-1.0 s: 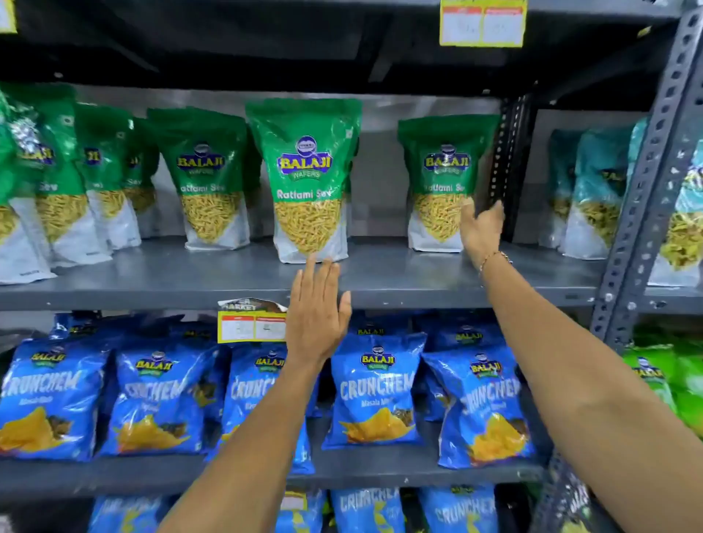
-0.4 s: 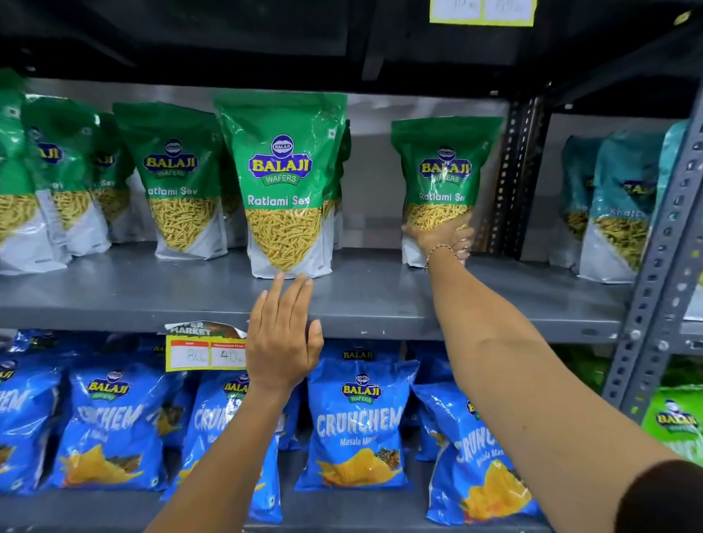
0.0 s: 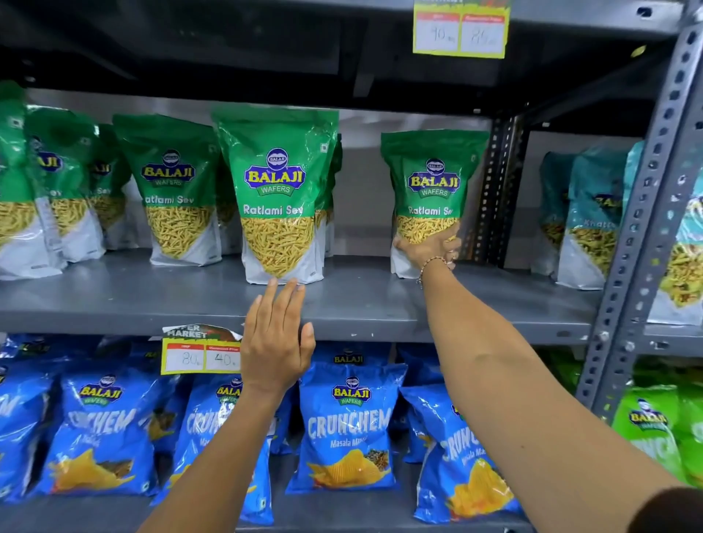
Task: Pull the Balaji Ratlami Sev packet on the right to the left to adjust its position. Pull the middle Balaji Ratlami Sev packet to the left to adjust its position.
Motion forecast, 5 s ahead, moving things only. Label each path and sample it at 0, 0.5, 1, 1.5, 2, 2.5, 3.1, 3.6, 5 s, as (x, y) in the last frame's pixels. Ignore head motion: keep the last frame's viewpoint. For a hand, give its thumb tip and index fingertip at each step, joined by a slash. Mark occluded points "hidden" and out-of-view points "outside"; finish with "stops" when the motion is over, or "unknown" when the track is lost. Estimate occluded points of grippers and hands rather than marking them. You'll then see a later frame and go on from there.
green Balaji Ratlami Sev packet: (431, 202) (443, 205) (456, 205) (460, 205) (462, 210) stops
left hand: (303, 313)/(291, 281) (304, 315)/(294, 283) (306, 317)/(293, 288) (307, 320)/(291, 293) (191, 308)/(181, 276) (138, 314)/(137, 285) (139, 309)/(138, 282) (135, 315)/(136, 286) (10, 307)/(10, 283)
right hand: (394, 240)/(459, 229) (401, 253)/(474, 234) (410, 261)/(493, 238) (412, 265)/(501, 239) (382, 201)/(441, 175) (233, 232)/(316, 220) (235, 250)/(310, 223) (225, 261)/(311, 228) (123, 227)/(206, 212)

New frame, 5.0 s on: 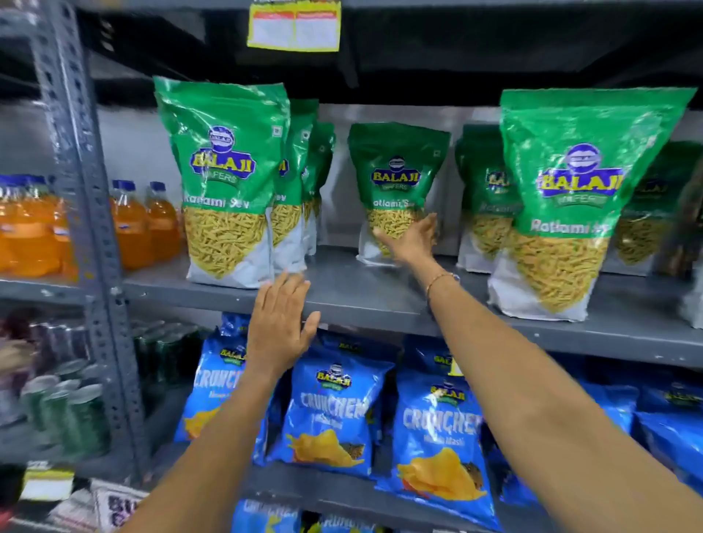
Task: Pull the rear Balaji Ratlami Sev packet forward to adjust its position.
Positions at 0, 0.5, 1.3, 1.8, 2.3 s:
right hand: (372, 230)/(435, 216) (383, 209)/(412, 217) (356, 247)/(428, 222) (348, 257)/(433, 228) (346, 245)/(458, 226)

